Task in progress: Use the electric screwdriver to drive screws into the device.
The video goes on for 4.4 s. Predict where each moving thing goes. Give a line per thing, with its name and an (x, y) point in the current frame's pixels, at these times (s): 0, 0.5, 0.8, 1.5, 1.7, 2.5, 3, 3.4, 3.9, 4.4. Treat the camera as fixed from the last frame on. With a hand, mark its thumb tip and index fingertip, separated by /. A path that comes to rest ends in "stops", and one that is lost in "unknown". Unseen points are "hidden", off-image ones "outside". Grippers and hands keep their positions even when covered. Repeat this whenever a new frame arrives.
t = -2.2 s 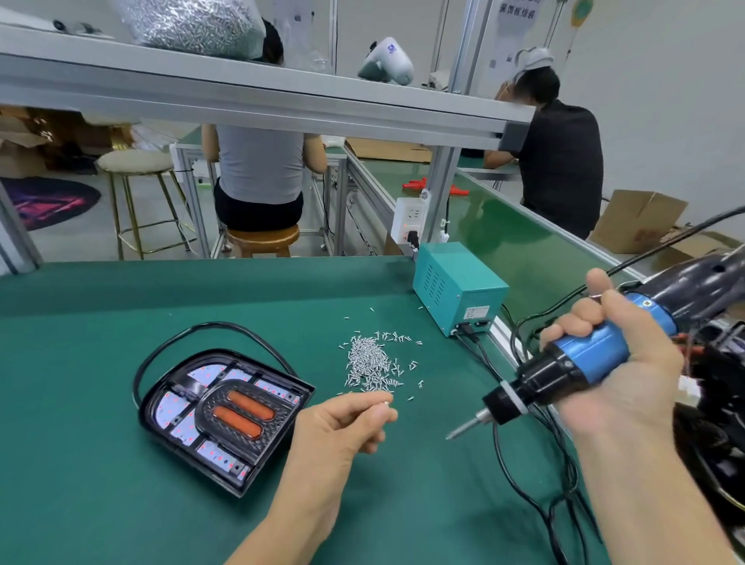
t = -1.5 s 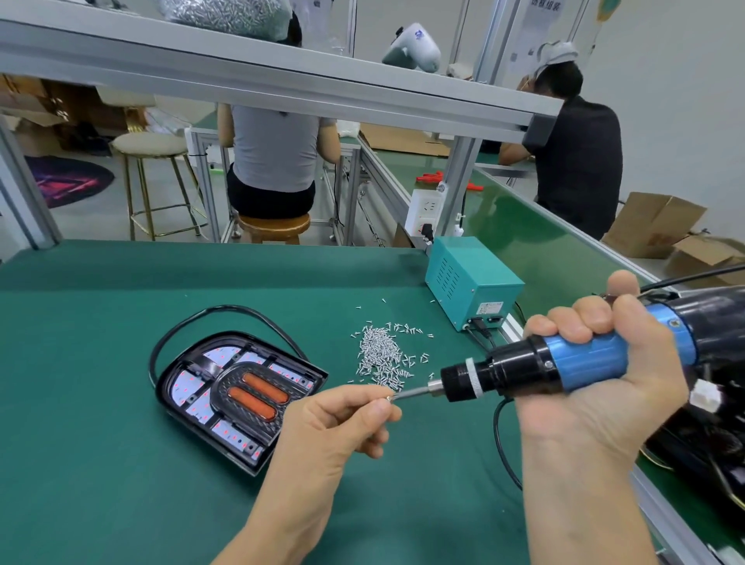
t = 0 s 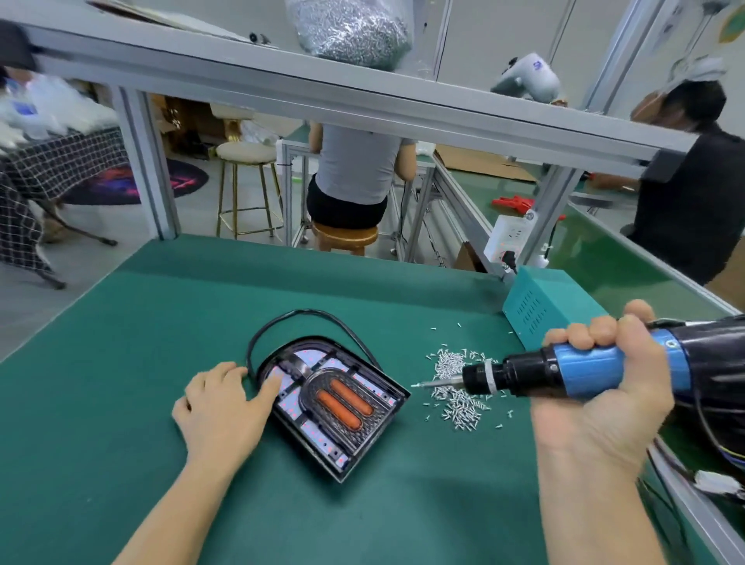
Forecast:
blue and black electric screwdriver: (605, 365) (475, 303) (442, 295) (415, 286) (407, 278) (389, 271) (393, 273) (390, 275) (396, 280) (577, 373)
small silver screw: (416, 386) (345, 352) (326, 353) hidden hidden hidden hidden hidden hidden hidden
left hand: (271, 374)/(241, 368) (280, 360)/(272, 354) (316, 357)/(302, 346) (316, 357)/(303, 346) (316, 358)/(302, 345) (315, 357)/(304, 350) (315, 357)/(303, 350) (316, 356)/(304, 349) (314, 358)/(302, 349) (301, 350)/(278, 337)
right hand: (611, 324)/(634, 315) (458, 272)/(485, 257) (420, 268)/(445, 254) (391, 264)/(408, 247) (380, 265)/(392, 242) (354, 265)/(368, 244) (362, 263)/(377, 248) (357, 265)/(374, 253) (367, 263)/(385, 240) (558, 337)/(591, 321)

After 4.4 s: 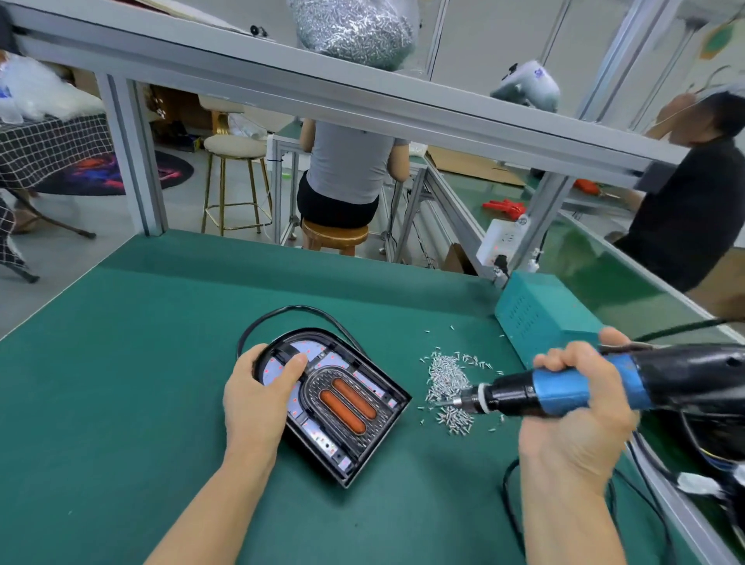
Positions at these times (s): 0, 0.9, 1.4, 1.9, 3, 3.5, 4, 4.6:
blue and black electric screwdriver: (585, 386) (711, 552) (730, 564) (716, 555) hidden (713, 548) (715, 546) (731, 544)
left hand: (302, 355)/(277, 341) (467, 412)/(477, 411) (435, 411)/(430, 389) (429, 409)/(428, 401) unknown
right hand: (567, 349)/(600, 335) (697, 500)/outside (697, 503)/outside (684, 498)/outside unknown

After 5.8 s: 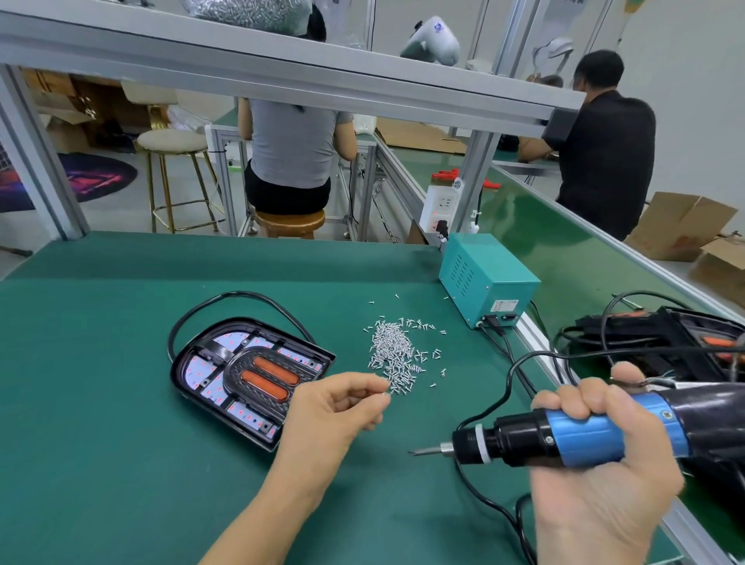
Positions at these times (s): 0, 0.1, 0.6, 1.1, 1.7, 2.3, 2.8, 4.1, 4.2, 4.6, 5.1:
blue and black electric screwdriver: (611, 430) (613, 420) (612, 380) (604, 375) (590, 374) (541, 350) (480, 309) (431, 307) (430, 306) (420, 305) (388, 287)
black lamp device with orange strips: (253, 379) (253, 379) (253, 379) (253, 379) (253, 379) (253, 379) (253, 379) (266, 378) stops
small silver screw: (387, 393) (381, 396) (371, 403) (370, 403) (367, 396) (339, 373) (322, 353) (319, 362) (318, 361) (317, 363) hidden
left hand: (387, 402)/(392, 392) (389, 408)/(390, 389) (376, 414)/(379, 391) (390, 421)/(382, 395) (367, 407)/(377, 387) (337, 390)/(317, 330) (198, 367)/(181, 377) (253, 353)/(195, 321) (252, 353)/(195, 323) (253, 351)/(194, 321) (249, 354)/(184, 333)
right hand: (599, 395)/(632, 377) (606, 385)/(635, 367) (612, 344)/(634, 326) (596, 337)/(621, 318) (583, 336)/(605, 319) (530, 310)/(552, 300) (460, 278)/(486, 260) (408, 280)/(430, 264) (407, 280)/(429, 265) (397, 282)/(420, 262) (356, 272)/(372, 244)

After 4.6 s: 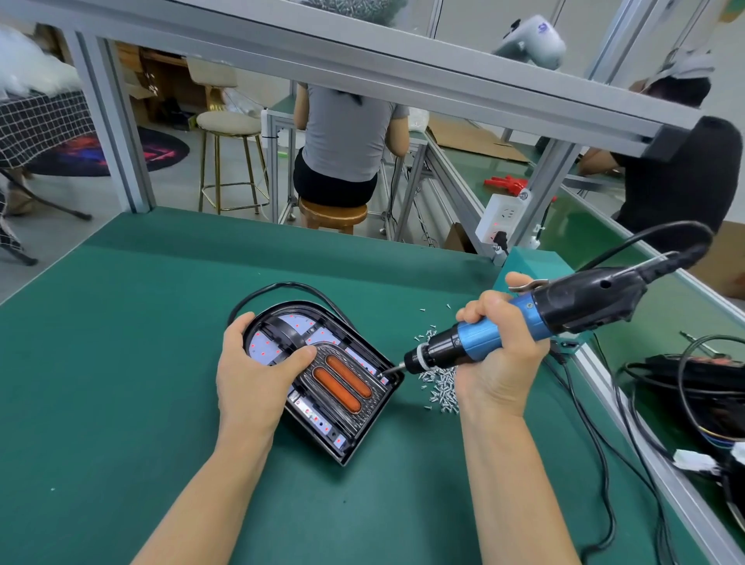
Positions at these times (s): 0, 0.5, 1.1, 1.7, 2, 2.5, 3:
blue and black electric screwdriver: (501, 328) (473, 306) (458, 292) (459, 293) (459, 298) stops
left hand: (311, 349)/(257, 311) (306, 351)/(244, 320) (305, 352)/(255, 323) stops
right hand: (477, 300)/(505, 282) (438, 285)/(462, 259) (419, 277)/(447, 251) (421, 276)/(448, 261) (422, 283)/(449, 259) (421, 283)/(443, 265) (422, 282)/(443, 253)

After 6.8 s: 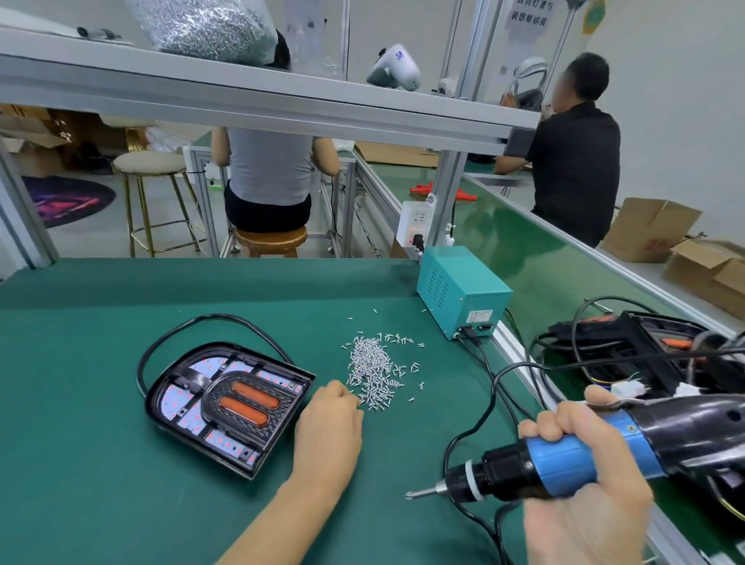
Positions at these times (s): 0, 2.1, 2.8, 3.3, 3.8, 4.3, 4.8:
blue and black electric screwdriver: hidden (558, 399) (499, 349) (504, 354) (503, 355) (489, 357) (475, 365)
small silver screw: hidden (342, 388) (292, 404) (300, 406) (300, 397) (295, 397) (285, 393)

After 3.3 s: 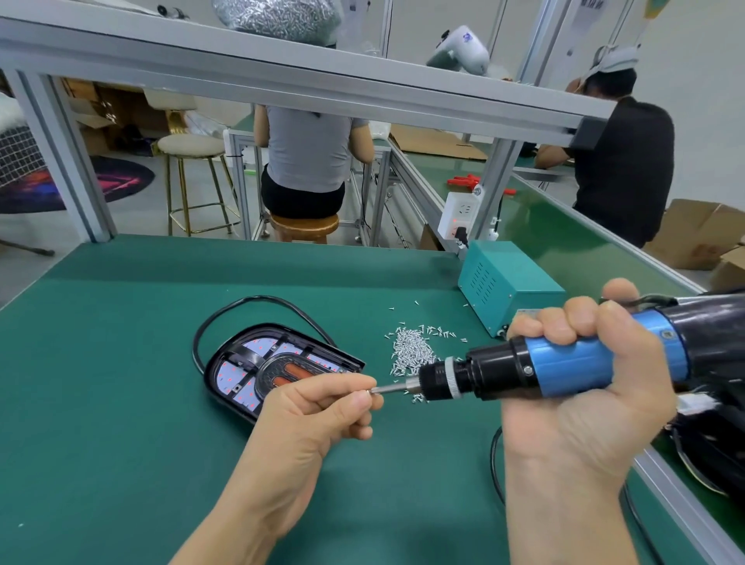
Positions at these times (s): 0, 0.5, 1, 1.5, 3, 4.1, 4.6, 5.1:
blue and black electric screwdriver: (603, 355) (597, 356) (578, 357) (557, 365) (555, 375) (511, 376) (502, 386) (536, 392)
black lamp device with orange strips: (283, 377) (283, 377) (283, 377) (283, 377) (283, 377) (302, 373) (301, 377) (312, 381)
small silver screw: (370, 391) (370, 383) (364, 382) (355, 377) (355, 387) (331, 415) (329, 429) (353, 425)
left hand: (370, 409)/(381, 390) (368, 402)/(379, 374) (361, 401)/(369, 388) (351, 391)/(360, 374) (223, 379)/(193, 362) (298, 383)/(268, 340) (305, 385)/(281, 346) (308, 386)/(299, 356)
right hand: (587, 314)/(614, 294) (583, 317)/(606, 296) (565, 316)/(587, 300) (554, 321)/(568, 311) (550, 332)/(569, 330) (491, 339)/(520, 327) (483, 353)/(512, 338) (519, 357)/(546, 342)

